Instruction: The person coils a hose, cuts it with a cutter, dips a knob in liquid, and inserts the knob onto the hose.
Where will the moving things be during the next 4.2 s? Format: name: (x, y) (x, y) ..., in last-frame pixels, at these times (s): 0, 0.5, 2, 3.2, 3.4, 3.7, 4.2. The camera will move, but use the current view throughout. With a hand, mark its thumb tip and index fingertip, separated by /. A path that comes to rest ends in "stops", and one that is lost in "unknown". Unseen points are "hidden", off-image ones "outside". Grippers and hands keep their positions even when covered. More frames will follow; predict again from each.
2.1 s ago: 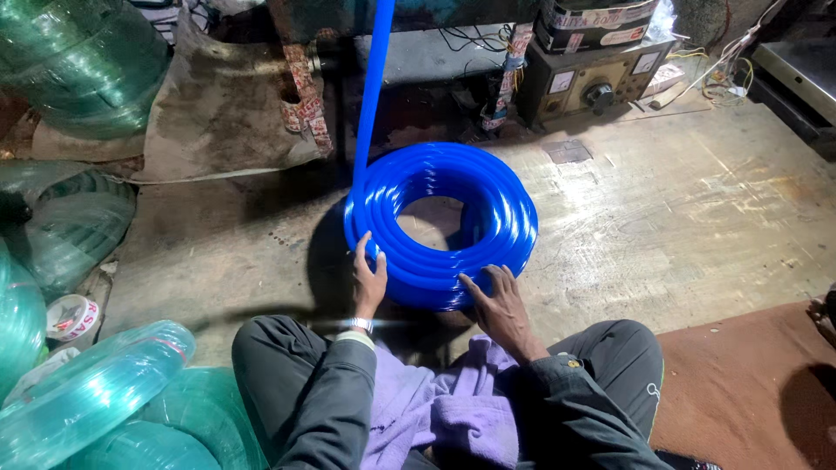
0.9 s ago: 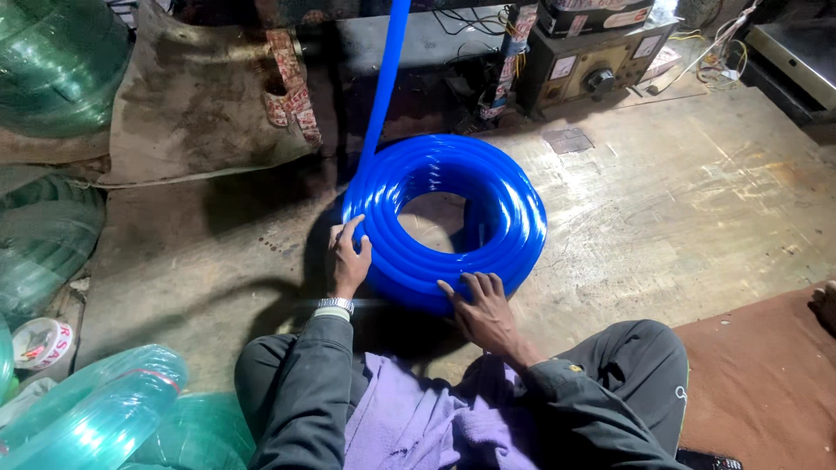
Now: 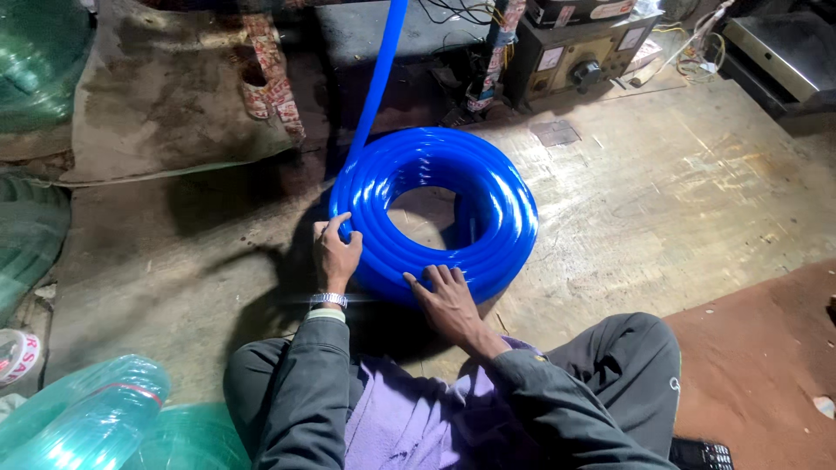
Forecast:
left hand: (354, 235)/(351, 216) (353, 231)/(348, 212) (348, 209)/(348, 194) stops
right hand: (420, 293)/(410, 279) (415, 292)/(405, 279) (426, 42)/(441, 11) (405, 34)/(409, 25) (430, 43)/(435, 34) (494, 18)/(501, 15) (493, 60)/(499, 48)

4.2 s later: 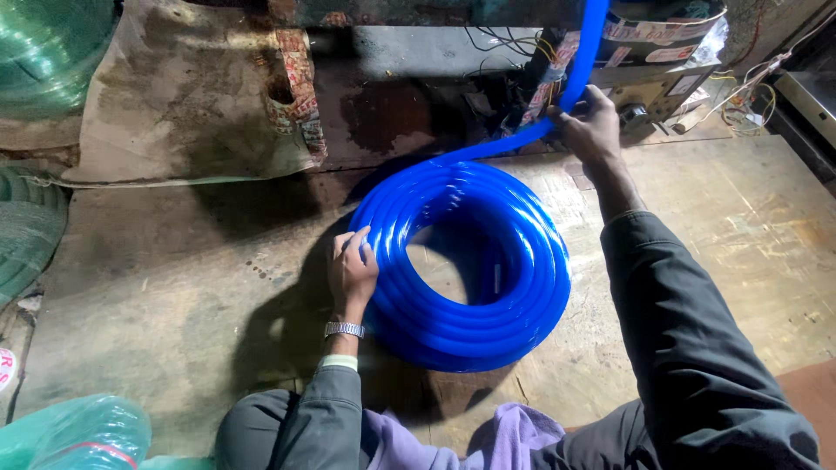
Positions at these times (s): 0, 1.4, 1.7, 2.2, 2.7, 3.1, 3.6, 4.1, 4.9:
coiled blue hose: (461, 265) (461, 266) (462, 266) (459, 264) (461, 264) (462, 265) (467, 265) (472, 267) (483, 267)
left hand: (365, 244)/(368, 227) (366, 245)/(369, 230) (353, 239)/(358, 223) (365, 239)/(366, 224) (369, 241)/(371, 227) (369, 242)/(370, 227) (360, 241)/(366, 227) (380, 261)/(374, 242) (423, 229)/(420, 214)
right hand: (551, 108)/(558, 96) (559, 172)/(569, 156) (559, 178)/(566, 162) (554, 167)/(566, 161) (580, 168)/(599, 147) (579, 190)/(592, 177) (579, 214)/(596, 203) (586, 229)/(603, 221) (570, 267)/(584, 253)

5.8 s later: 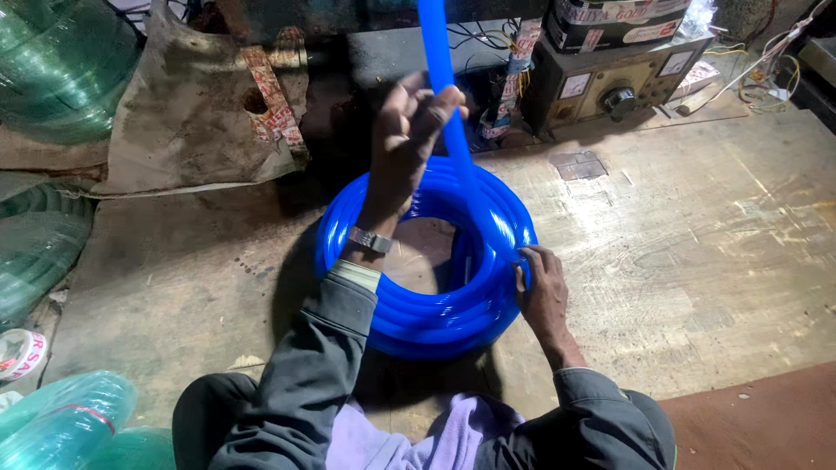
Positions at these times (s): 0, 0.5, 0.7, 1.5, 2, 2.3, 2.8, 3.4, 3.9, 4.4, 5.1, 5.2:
left hand: (450, 99)/(448, 76) (407, 141)/(405, 123) (392, 162)/(395, 146) (414, 225)/(428, 210) (412, 246)/(429, 230) (407, 253)/(424, 240) (411, 266)/(427, 256) (404, 271)/(422, 268) (396, 270)/(405, 270) (402, 273)/(411, 274) (389, 304)/(396, 317) (384, 307)/(392, 315)
right hand: (514, 265)/(520, 248) (522, 269)/(526, 247) (521, 270)/(527, 243) (525, 244)/(542, 238) (539, 247)/(550, 230) (530, 256)/(542, 241) (526, 262)/(539, 250) (551, 252)/(562, 238) (531, 260)/(543, 250) (528, 265)/(540, 253) (525, 273)/(537, 261) (526, 272)/(538, 261)

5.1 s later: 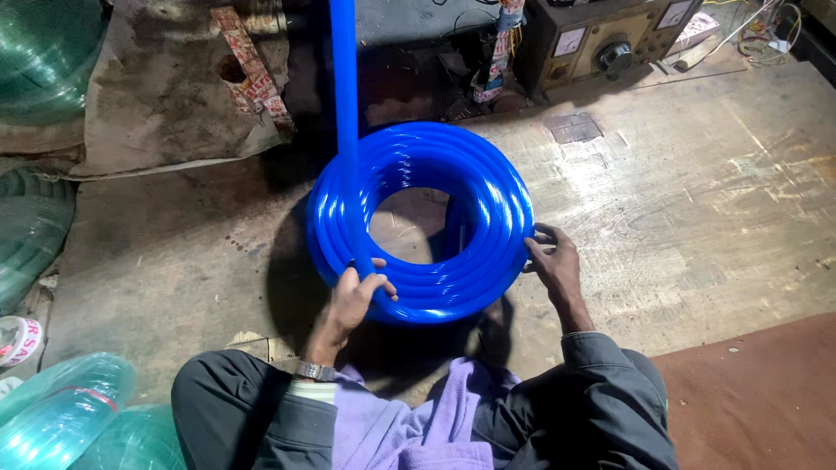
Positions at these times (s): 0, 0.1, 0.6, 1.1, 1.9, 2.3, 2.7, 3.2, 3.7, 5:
coiled blue hose: (422, 222) (422, 221) (420, 224) (418, 227) (410, 227) (401, 224) (401, 224) (403, 227) (401, 227) (408, 224)
left hand: (388, 273)/(396, 287) (383, 277)/(391, 285) (373, 291)/(373, 281) (375, 286)/(365, 288) (315, 234)/(312, 231) (308, 235)/(308, 248) (318, 231)/(314, 239) (315, 228)/(294, 216) (316, 229)/(302, 219) (305, 215)/(301, 198)
right hand: (525, 238)/(536, 225) (526, 236)/(538, 225) (468, 310)/(462, 288) (447, 327)/(440, 314) (432, 328)/(426, 316) (425, 333)/(407, 315) (423, 338)/(407, 315) (364, 329)/(353, 308) (352, 321)/(339, 301) (339, 318)/(341, 298)

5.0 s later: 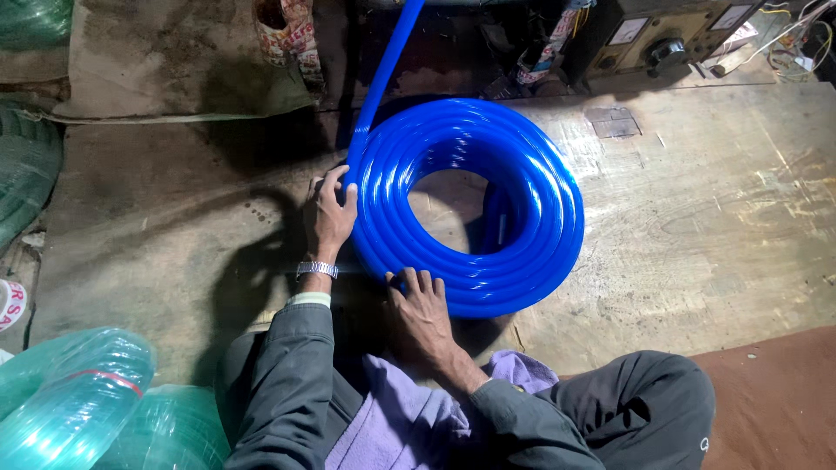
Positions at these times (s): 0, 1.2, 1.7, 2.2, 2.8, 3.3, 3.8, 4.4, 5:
left hand: (350, 187)/(345, 168) (353, 181)/(357, 160) stops
right hand: (386, 303)/(389, 282) outside outside (530, 4)/outside (532, 27)/(541, 10) (540, 47)/(549, 33) (557, 45)/(568, 33) (575, 40)/(584, 27) (553, 72)/(565, 54)

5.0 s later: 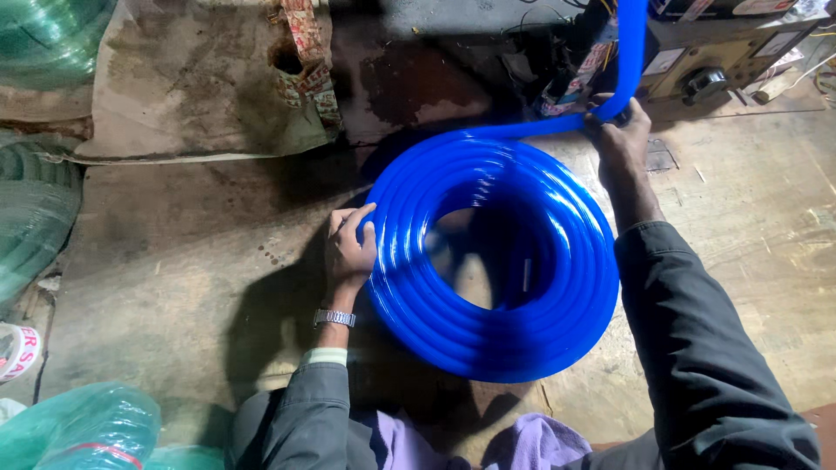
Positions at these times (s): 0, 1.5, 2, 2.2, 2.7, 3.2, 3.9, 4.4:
coiled blue hose: (491, 256) (489, 254) (488, 255) (488, 255) (491, 259) (498, 265) (506, 265) (537, 272)
left hand: (370, 225)/(375, 207) (367, 225)/(373, 206) (366, 226)/(371, 204) (367, 227)/(372, 206) (370, 232)/(373, 212) (474, 259)/(490, 250) (568, 183)/(556, 183) (716, 285)/(672, 227)
right hand: (584, 117)/(597, 97) (597, 145)/(613, 137) (601, 161)/(614, 153) (599, 174)/(613, 167) (619, 186)/(636, 172) (607, 223)/(622, 210) (605, 257)/(617, 232) (628, 256)/(632, 239)

